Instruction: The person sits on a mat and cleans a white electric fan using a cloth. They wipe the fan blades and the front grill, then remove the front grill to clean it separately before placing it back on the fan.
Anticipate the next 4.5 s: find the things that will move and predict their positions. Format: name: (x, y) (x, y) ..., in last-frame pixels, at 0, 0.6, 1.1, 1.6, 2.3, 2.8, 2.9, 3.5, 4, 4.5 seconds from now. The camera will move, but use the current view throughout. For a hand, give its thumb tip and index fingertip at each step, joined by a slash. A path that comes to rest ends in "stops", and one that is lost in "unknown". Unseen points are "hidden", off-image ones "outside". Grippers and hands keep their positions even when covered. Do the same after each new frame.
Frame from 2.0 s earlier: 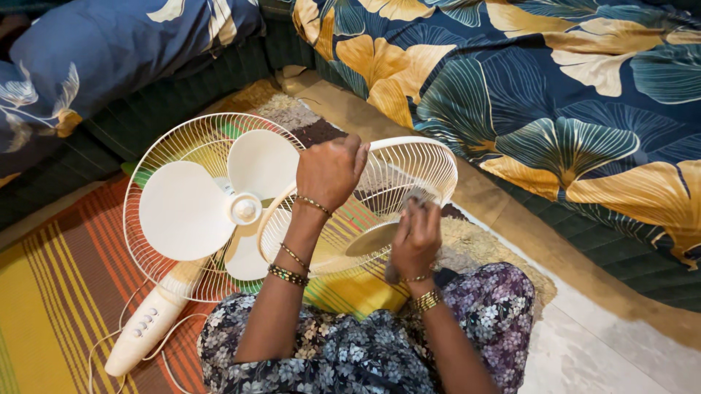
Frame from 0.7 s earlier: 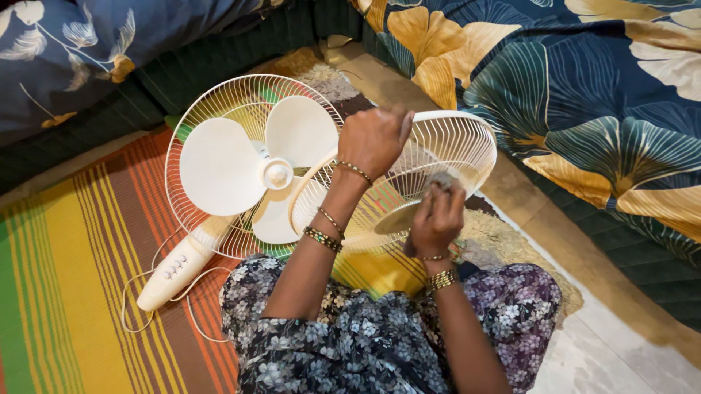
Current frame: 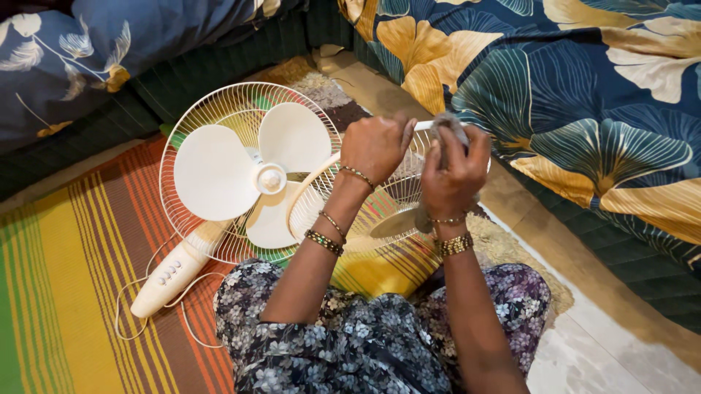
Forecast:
white wire front fan grill: (388, 192) (388, 185) (384, 190) (379, 195) (373, 199) (360, 193) (361, 192) (360, 196) (360, 194) (353, 190)
grey cleaning cloth: (445, 129) (424, 180) (424, 226) (426, 155) (419, 179) (389, 228) (405, 219) (421, 140) (426, 148) (401, 186)
left hand: (415, 122)/(397, 130) (404, 116)/(387, 124) (386, 129)/(374, 134) (369, 154)/(356, 162) (360, 160)/(347, 167) (339, 145)/(327, 157) (337, 147)/(325, 158) (327, 157)/(316, 171) (329, 156)/(317, 170) (318, 149)/(306, 163)
right hand: (437, 146)/(442, 130) (416, 189)/(420, 181) (423, 236)/(424, 225) (419, 168)/(423, 153) (412, 192)/(416, 183) (390, 238)/(390, 229) (405, 227)/(405, 219) (415, 154)/(418, 140) (420, 160)/(425, 148) (397, 198)/(398, 185)

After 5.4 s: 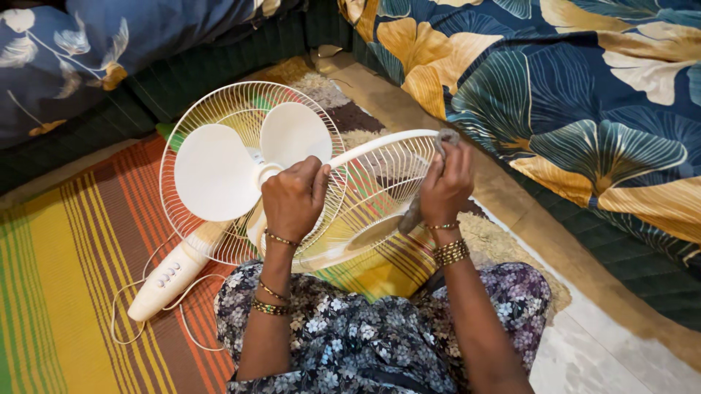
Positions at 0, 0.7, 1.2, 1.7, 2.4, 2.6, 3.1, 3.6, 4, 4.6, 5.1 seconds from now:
white wire front fan grill: (361, 200) (363, 199) (360, 196) (358, 196) (358, 196) (357, 196) (355, 199) (349, 212) (361, 211) (377, 218) (366, 229)
grey cleaning cloth: (446, 142) (448, 151) (427, 176) (414, 192) (405, 205) (402, 207) (402, 214) (439, 193) (457, 184) (419, 164) (370, 184)
left hand: (327, 164)/(314, 178) (330, 163)/(316, 176) (325, 159)/(313, 173) (323, 158)/(311, 173) (322, 159)/(309, 173) (322, 159)/(309, 173) (316, 162)/(305, 177) (282, 192)/(278, 203) (275, 214)/(277, 220) (284, 281)/(297, 263) (307, 240)/(306, 237)
right hand: (440, 158)/(443, 145) (443, 165)/(446, 154) (424, 187)/(425, 180) (410, 204)/(412, 196) (401, 215)/(405, 210) (400, 219)/(402, 212) (404, 223)/(404, 215) (451, 158)/(448, 152) (455, 156)/(462, 149) (401, 162)/(412, 146) (362, 198)/(370, 179)

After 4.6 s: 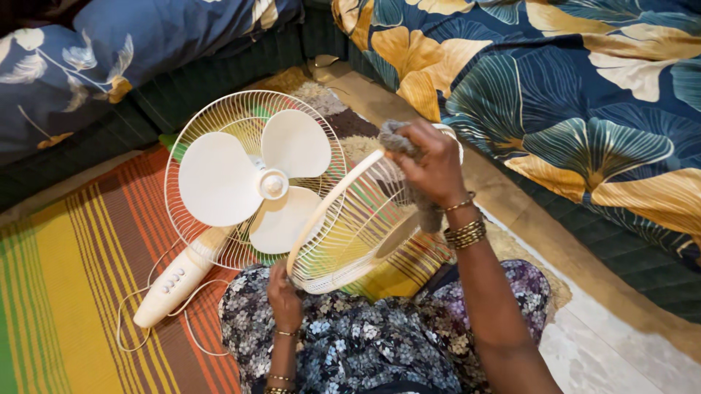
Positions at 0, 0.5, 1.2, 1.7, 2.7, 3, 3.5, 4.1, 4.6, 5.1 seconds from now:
white wire front fan grill: (370, 210) (359, 217) (355, 211) (357, 209) (372, 214) (378, 216) (377, 216) (373, 213) (364, 211) (365, 213)
grey cleaning cloth: (407, 155) (362, 174) (353, 226) (373, 236) (400, 225) (387, 213) (406, 228) (407, 232) (399, 238) (418, 242)
left hand: (282, 276)/(294, 259) (304, 231)/(302, 229) (303, 235)/(302, 233) (302, 232)/(301, 231) (315, 242)/(314, 239) (319, 243)/(318, 242) (322, 242)/(320, 240) (315, 239)/(314, 237) (303, 234)/(303, 235) (303, 234)/(303, 234)
right hand: (390, 154)/(400, 138) (355, 188)/(362, 169) (342, 227)/(347, 223) (359, 236)/(363, 232) (387, 232)/(391, 222) (378, 218)/(377, 209) (388, 229)/(394, 226) (387, 234)/(396, 236) (383, 239)/(389, 239) (409, 244)/(412, 242)

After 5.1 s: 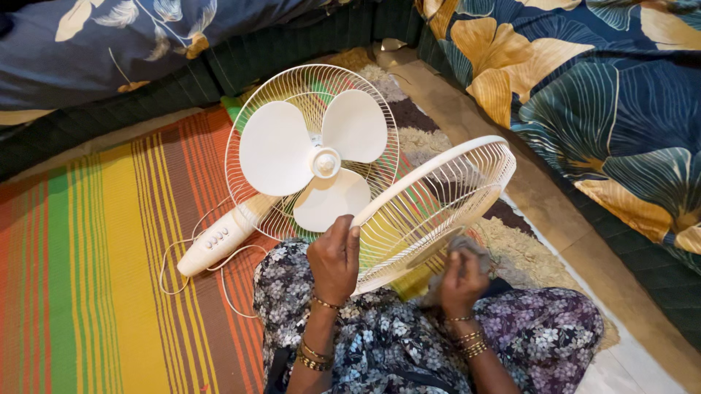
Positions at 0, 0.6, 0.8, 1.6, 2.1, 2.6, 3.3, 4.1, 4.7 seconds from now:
white wire front fan grill: (424, 214) (426, 216) (421, 213) (412, 215) (395, 215) (373, 212) (383, 194) (406, 212) (395, 211)
grey cleaning cloth: (464, 252) (459, 188) (465, 200) (448, 238) (440, 246) (429, 234) (445, 176) (477, 207) (440, 246)
left hand: (355, 224)/(354, 224) (359, 231)/(358, 230) (356, 229)/(355, 227) (340, 223)/(340, 219) (329, 226)/(331, 229) (322, 230)/(323, 239) (329, 220)/(330, 230) (332, 248)/(335, 251) (310, 266)/(315, 266)
right hand: (455, 252)/(458, 251) (443, 192)/(451, 183) (444, 201)/(449, 198) (431, 239)/(434, 238) (426, 246)/(428, 244) (418, 229)/(421, 227) (438, 170)/(440, 169) (476, 200)/(477, 198) (458, 208)/(446, 203)

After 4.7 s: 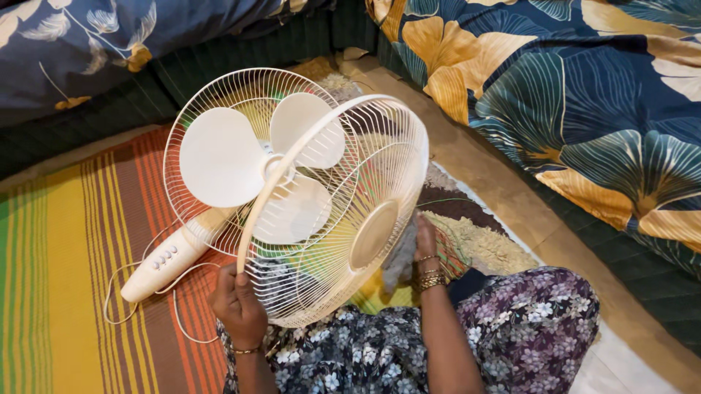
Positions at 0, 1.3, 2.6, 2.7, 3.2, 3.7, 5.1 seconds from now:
white wire front fan grill: (334, 211) (431, 213) (401, 211) (401, 210) (392, 212) (374, 209) (438, 233)
grey cleaning cloth: (402, 252) (481, 142) (456, 191) (458, 190) (438, 200) (477, 253) (482, 221)
left hand: (240, 270)/(250, 271) (357, 226)/(354, 231) (325, 240)/(327, 243) (325, 242)/(326, 244) (315, 240)/(319, 240) (298, 236)/(304, 240) (357, 259)/(354, 258)
right hand: (418, 212)/(406, 208) (458, 151)/(465, 139) (428, 199)/(436, 199) (428, 200)/(435, 200) (417, 213)/(422, 212) (418, 231)/(422, 231) (448, 223)/(463, 225)

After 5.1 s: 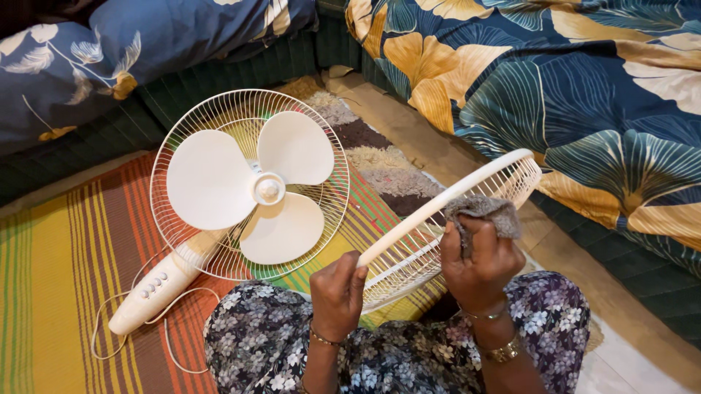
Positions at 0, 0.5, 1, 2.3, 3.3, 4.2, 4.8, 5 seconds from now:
white wire front fan grill: (440, 232) (417, 219) (414, 218) (411, 217) (380, 210) (360, 207) stops
grey cleaning cloth: (483, 217) (456, 212) (452, 211) (450, 213) (416, 213) (404, 211) (423, 210) (438, 212)
left hand: (363, 261)/(360, 261) (344, 253)/(344, 255) (342, 253)/(342, 253) (338, 250)/(340, 252) (302, 243)/(308, 245) (281, 243)/(290, 247) stops
right hand: (450, 222)/(464, 222) (429, 221)/(439, 220) (426, 218)/(435, 220) (424, 220)/(434, 224) (397, 223)/(409, 226) (387, 223)/(397, 225) (410, 219)/(417, 216) (426, 218)/(432, 218)

